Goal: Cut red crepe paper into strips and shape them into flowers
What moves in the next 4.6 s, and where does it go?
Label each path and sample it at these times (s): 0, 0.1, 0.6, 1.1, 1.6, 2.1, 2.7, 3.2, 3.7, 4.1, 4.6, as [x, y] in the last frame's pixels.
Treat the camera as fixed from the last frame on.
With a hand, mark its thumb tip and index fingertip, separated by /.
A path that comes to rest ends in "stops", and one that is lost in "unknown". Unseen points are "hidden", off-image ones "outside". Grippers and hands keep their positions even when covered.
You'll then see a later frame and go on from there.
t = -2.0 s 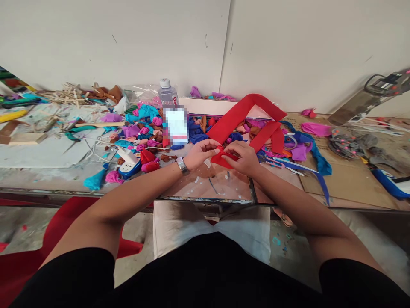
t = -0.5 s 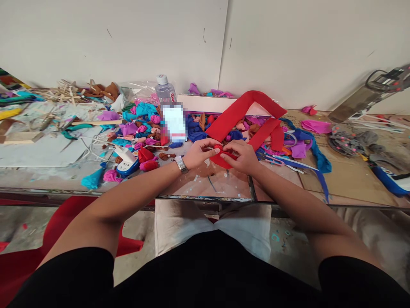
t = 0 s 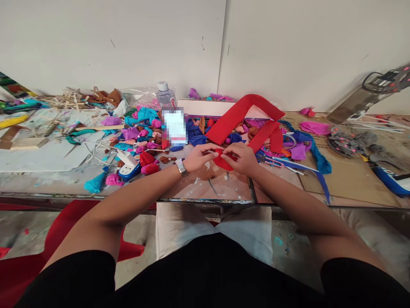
left hand: [220, 154]/[224, 150] [221, 156]/[225, 151] [221, 154]/[225, 150] [222, 157]/[227, 155] [219, 154]/[221, 153] [221, 154]/[215, 160] [217, 150]/[223, 150] stops
right hand: [221, 156]/[224, 156] [221, 156]/[224, 156] [223, 155]/[224, 155] [222, 158]/[216, 151] [229, 146]/[227, 143] [228, 148]/[227, 145] [222, 155]/[221, 150] [221, 159]/[222, 148] [223, 156]/[223, 148] stops

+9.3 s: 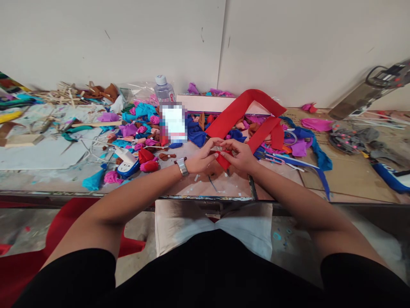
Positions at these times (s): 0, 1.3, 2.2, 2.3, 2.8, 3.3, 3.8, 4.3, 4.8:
small piece of red crepe paper: [223, 160] [223, 161] [222, 159] [222, 158] [221, 159] [222, 162] [221, 153] [219, 147] [221, 145]
left hand: [218, 156]/[225, 144] [219, 155]/[223, 142] [221, 152]/[221, 148] [221, 151]/[220, 147] [222, 152]/[220, 149] [221, 155]/[220, 152] [218, 148]/[216, 144] [215, 145]/[212, 140] [216, 146]/[213, 140]
right hand: [220, 154]/[220, 147] [220, 154]/[219, 152] [220, 153]/[224, 152] [221, 153]/[223, 151] [221, 152]/[221, 148] [219, 154]/[221, 150] [229, 142]/[224, 146] [226, 150]/[226, 149] [229, 144]/[228, 145]

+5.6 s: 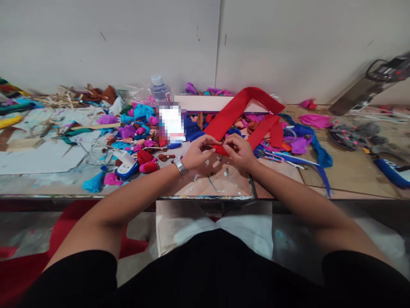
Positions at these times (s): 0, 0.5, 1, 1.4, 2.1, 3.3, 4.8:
right hand: [223, 146]/[224, 148] [219, 151]/[221, 147] [220, 150]/[222, 150] [220, 149]/[222, 150] [221, 149]/[221, 144] [219, 152]/[221, 147] [217, 156]/[222, 152]

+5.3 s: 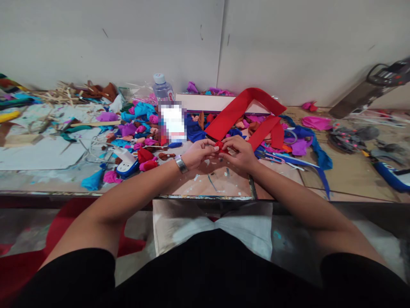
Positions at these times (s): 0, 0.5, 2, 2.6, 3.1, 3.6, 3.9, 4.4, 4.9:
left hand: [220, 149]/[214, 146] [221, 149]/[220, 144] [223, 157]/[221, 150] [222, 153]/[219, 158] [222, 157]/[220, 160] [222, 158]/[220, 162] [222, 159]/[218, 164] [223, 162]/[219, 165] [222, 156]/[216, 161]
right hand: [219, 154]/[223, 151] [220, 152]/[223, 150] [223, 150]/[221, 142] [220, 152]/[221, 139] [218, 155]/[219, 151] stops

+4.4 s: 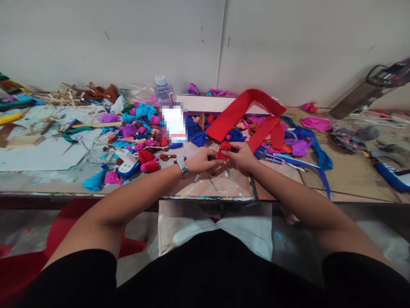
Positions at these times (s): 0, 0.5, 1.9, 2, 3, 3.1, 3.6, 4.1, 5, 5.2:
left hand: [224, 162]/[220, 166] [223, 157]/[217, 161] [221, 154]/[216, 156] [222, 155]/[217, 156] [221, 150]/[218, 153] [220, 148]/[216, 152] [222, 149]/[217, 152] [221, 149]/[216, 150] [221, 148]/[216, 153] [222, 148]/[216, 154]

